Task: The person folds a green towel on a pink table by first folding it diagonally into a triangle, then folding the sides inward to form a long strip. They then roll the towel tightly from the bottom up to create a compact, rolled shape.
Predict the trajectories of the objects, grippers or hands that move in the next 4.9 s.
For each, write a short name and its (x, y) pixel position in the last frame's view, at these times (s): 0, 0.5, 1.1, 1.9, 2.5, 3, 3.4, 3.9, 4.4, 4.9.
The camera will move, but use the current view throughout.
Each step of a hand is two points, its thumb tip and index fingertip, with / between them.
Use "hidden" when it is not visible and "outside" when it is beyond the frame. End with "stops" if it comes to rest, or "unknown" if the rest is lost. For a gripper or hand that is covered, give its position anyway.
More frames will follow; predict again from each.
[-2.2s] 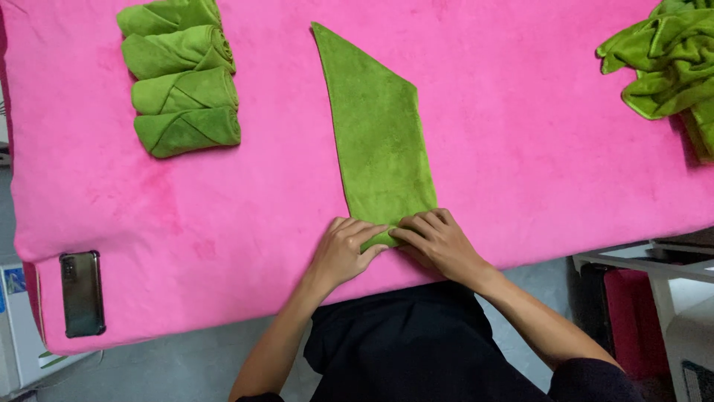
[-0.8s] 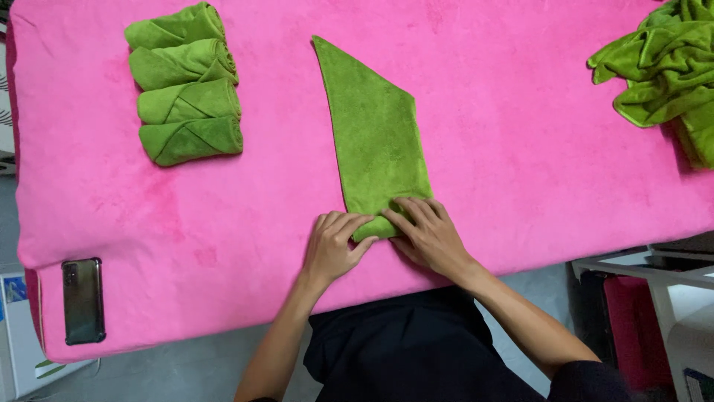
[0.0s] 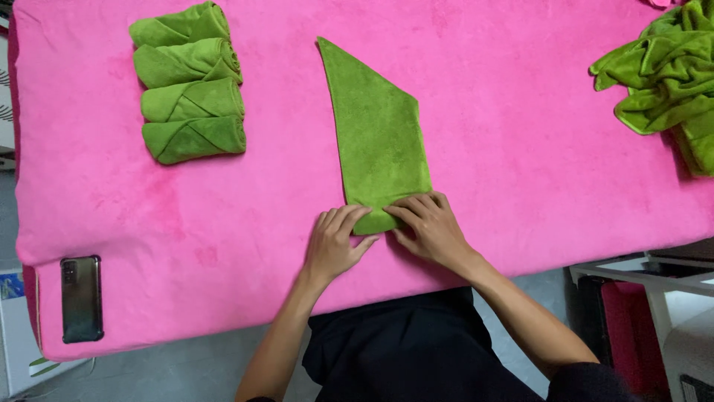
green towel: (379, 150) (380, 147) (379, 143) (381, 142) (379, 139) (381, 137) (385, 156) (403, 235) stops
left hand: (376, 236)/(371, 209) (368, 229)/(366, 203) (362, 221)/(363, 198) (365, 210)/(357, 184) (351, 205)/(353, 177) (353, 202)/(339, 175) (339, 198)/(334, 179) (421, 246)/(427, 224) (415, 218)/(408, 179) (345, 151)/(326, 129)
right hand: (395, 231)/(387, 211) (389, 232)/(379, 204) (388, 218)/(380, 194) (386, 205)/(375, 185) (386, 201)/(372, 173) (385, 194)/(372, 172) (392, 212)/(375, 194) (413, 293)/(391, 274) (399, 297)/(391, 267) (397, 283)/(390, 257)

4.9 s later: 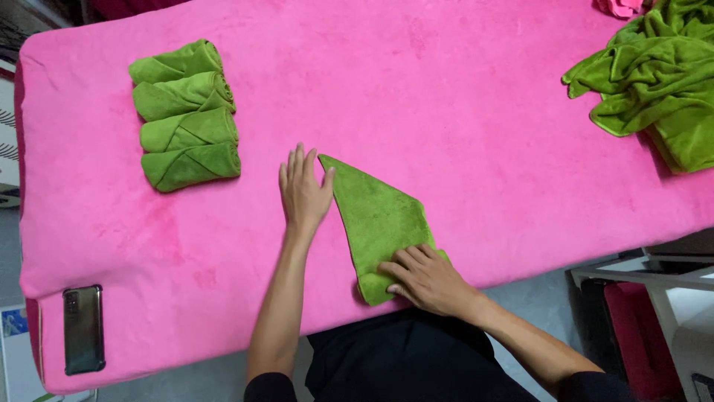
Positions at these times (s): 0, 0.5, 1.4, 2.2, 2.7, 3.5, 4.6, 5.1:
green towel: (386, 239) (383, 230) (379, 222) (367, 215) (368, 215) (368, 216) (371, 222) (362, 221)
left hand: (330, 167)/(312, 149) (329, 162)/(322, 165) (325, 160)/(318, 158) (321, 153)/(318, 155) (320, 152)/(317, 153) (313, 169)/(311, 164) (349, 264)/(351, 263) (337, 246)/(341, 246)
right hand: (386, 289)/(378, 265) (390, 271)/(385, 268) (390, 266)/(374, 248) (369, 225)/(375, 223) (379, 251)/(376, 229) (377, 237)/(375, 214) (377, 236)/(370, 196) (368, 240)/(372, 202)

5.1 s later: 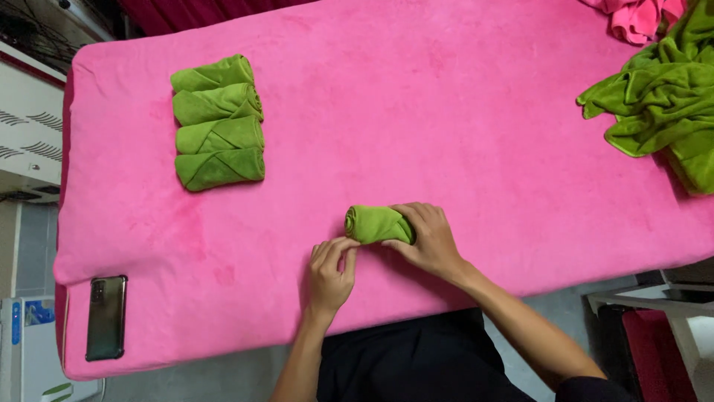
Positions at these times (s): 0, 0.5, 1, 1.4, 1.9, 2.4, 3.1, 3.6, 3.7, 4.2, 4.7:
green towel: (380, 224) (383, 232) (391, 236) (390, 238) (392, 243) (389, 243) (384, 239) (384, 240) (385, 241) (381, 248) (344, 240)
left hand: (355, 246)/(360, 245) (378, 248)/(371, 246) (380, 250)/(377, 255) (379, 257)/(381, 262) (379, 262)/(385, 263) (384, 254)/(385, 254) (396, 263)/(377, 251) (390, 262)/(369, 255) (393, 265)/(373, 255) (391, 267)/(375, 232) (314, 254)/(305, 214)
right hand: (385, 244)/(390, 208) (376, 257)/(394, 223) (386, 239)/(380, 208) (387, 241)/(385, 218) (392, 249)/(384, 226) (391, 247)/(382, 226) (385, 241)/(376, 222) (385, 239)/(379, 223) (384, 237)/(380, 222) (379, 246)/(377, 239) (369, 264)/(358, 224)

